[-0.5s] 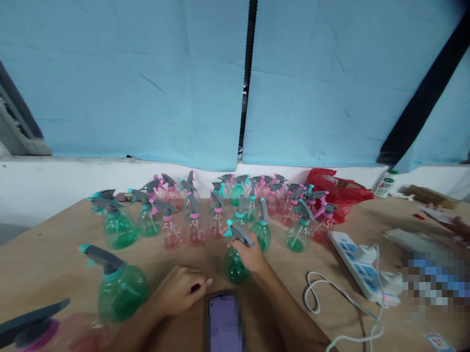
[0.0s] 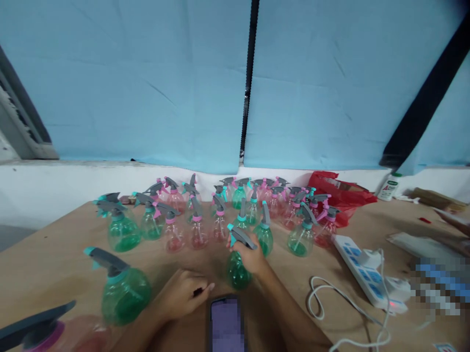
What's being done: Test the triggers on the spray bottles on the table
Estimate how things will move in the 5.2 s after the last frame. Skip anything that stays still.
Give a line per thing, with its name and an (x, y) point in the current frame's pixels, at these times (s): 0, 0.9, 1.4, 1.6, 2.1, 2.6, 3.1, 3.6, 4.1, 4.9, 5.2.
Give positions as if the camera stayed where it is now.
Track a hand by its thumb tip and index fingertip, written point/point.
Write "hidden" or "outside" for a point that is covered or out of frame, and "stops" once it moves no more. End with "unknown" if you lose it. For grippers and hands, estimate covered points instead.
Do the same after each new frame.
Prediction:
green spray bottle with grey and teal trigger: (239, 264) (235, 260) (231, 258) (199, 235) (137, 249) (141, 252) stops
pink spray bottle with grey and pink trigger: (173, 235) (173, 235) (173, 235) (173, 235) (176, 235) (179, 235) (182, 235) (218, 243) (226, 257) stops
left hand: (211, 285)/(195, 299) (211, 287)/(196, 301) (212, 290)/(197, 304) (214, 288)/(199, 304) (206, 296)/(214, 285) (207, 296)/(212, 289) (209, 292)/(197, 305) (210, 284)/(195, 299) stops
right hand: (234, 245)/(228, 246) (238, 242)/(237, 236) (238, 237)/(239, 233) (219, 223)/(221, 215) (132, 229)/(137, 225) (136, 218)/(142, 216) (159, 213)/(161, 209) (216, 213)/(214, 209) (224, 235)/(223, 226) (223, 241)/(218, 240) (223, 239)/(219, 236)

